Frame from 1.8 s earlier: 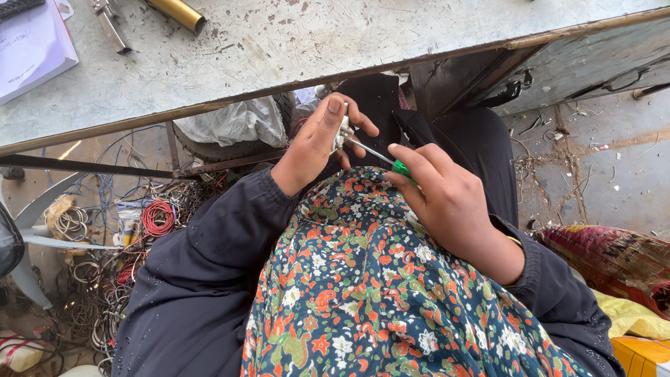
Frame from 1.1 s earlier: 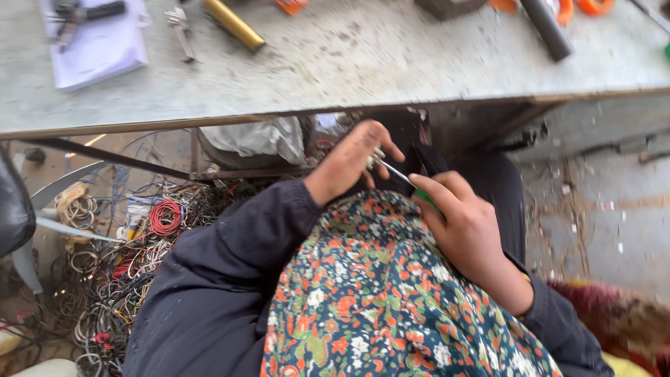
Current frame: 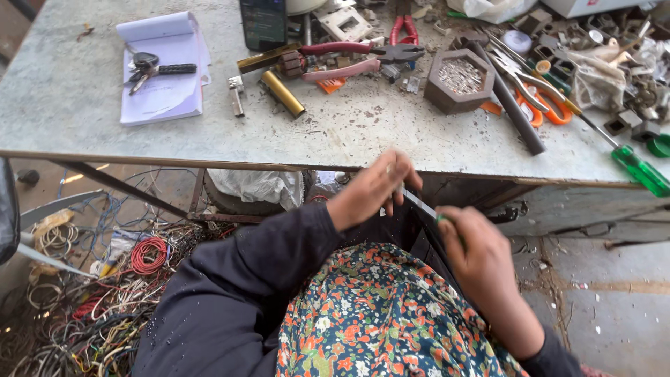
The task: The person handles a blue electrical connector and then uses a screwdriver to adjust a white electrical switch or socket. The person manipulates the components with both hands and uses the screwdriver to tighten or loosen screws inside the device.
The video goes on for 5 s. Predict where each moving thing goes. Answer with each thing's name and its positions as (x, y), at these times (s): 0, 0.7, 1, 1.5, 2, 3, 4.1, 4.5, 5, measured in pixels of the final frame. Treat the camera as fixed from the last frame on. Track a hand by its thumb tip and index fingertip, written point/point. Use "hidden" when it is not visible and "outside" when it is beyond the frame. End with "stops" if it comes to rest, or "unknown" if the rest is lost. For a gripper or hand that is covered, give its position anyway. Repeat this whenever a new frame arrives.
white electrical switch: (399, 186) (395, 64) (393, 70) (395, 68) (388, 62) (387, 78) (387, 76) (394, 83) (392, 77)
small green-handled screwdriver: (438, 218) (431, 112) (431, 117) (432, 120) (432, 118) (427, 128) (427, 119) (433, 117) (420, 122)
left hand: (400, 163)/(410, 174) (403, 59)/(408, 72) (407, 62)/(408, 78) (405, 57)/(410, 78) (402, 60)/(401, 73) (391, 33)/(399, 80) (406, 59)/(395, 85) (401, 51)/(406, 72) (397, 46)/(413, 76)
right hand: (441, 222)/(440, 211) (429, 121)/(435, 106) (428, 126)/(437, 110) (429, 128)/(434, 109) (433, 128)/(434, 115) (426, 137)/(428, 117) (426, 128)/(427, 112) (428, 124)/(432, 108) (415, 127)/(414, 110)

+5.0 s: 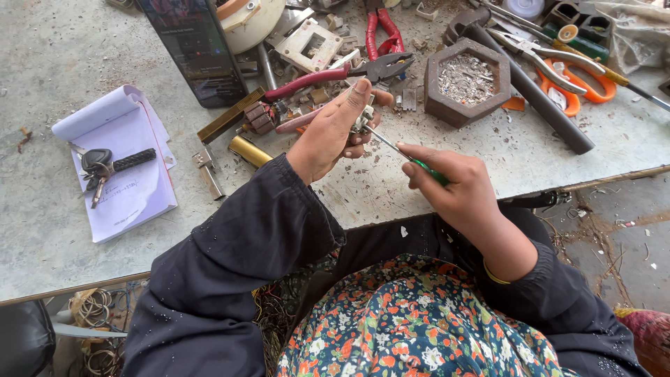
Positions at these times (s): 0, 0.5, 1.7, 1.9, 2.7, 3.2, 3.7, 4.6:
white electrical switch: (363, 115) (366, 115) (357, 105) (358, 107) (357, 105) (358, 106) (357, 106) (359, 100)
small green-handled screwdriver: (411, 160) (409, 156) (395, 147) (406, 153) (406, 151) (404, 154) (403, 153) (415, 144)
left hand: (359, 82)/(387, 104) (367, 92)/(389, 105) (376, 103)/(377, 100) stops
right hand: (406, 168)/(400, 148) (411, 163)/(401, 150) (406, 160)/(397, 142) (407, 160)/(409, 142) (409, 158)/(408, 140) (410, 157)/(405, 140) (409, 159)/(403, 140) (420, 155)/(416, 140)

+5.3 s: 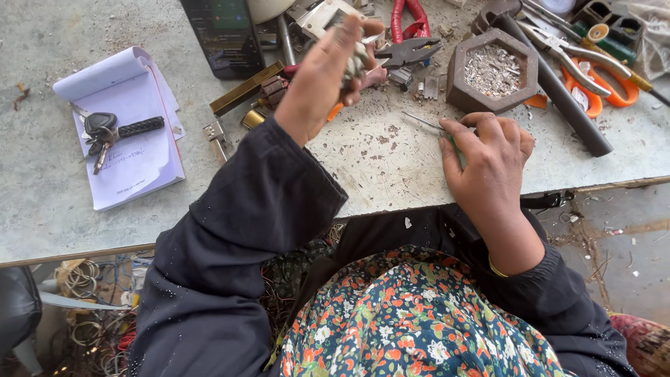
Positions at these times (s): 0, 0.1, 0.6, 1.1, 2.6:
white electrical switch: (355, 61) (340, 45) (323, 36) (304, 27) (396, 118)
small green-handled screwdriver: (445, 133) (439, 133) hidden hidden (483, 159)
left hand: (347, 25)/(379, 38) (323, 10)/(363, 22) outside outside (387, 110)/(377, 91)
right hand: (441, 141)/(444, 126) (436, 140)/(436, 123) (357, 104)/(351, 103) (349, 89)/(357, 88) (407, 146)/(405, 106)

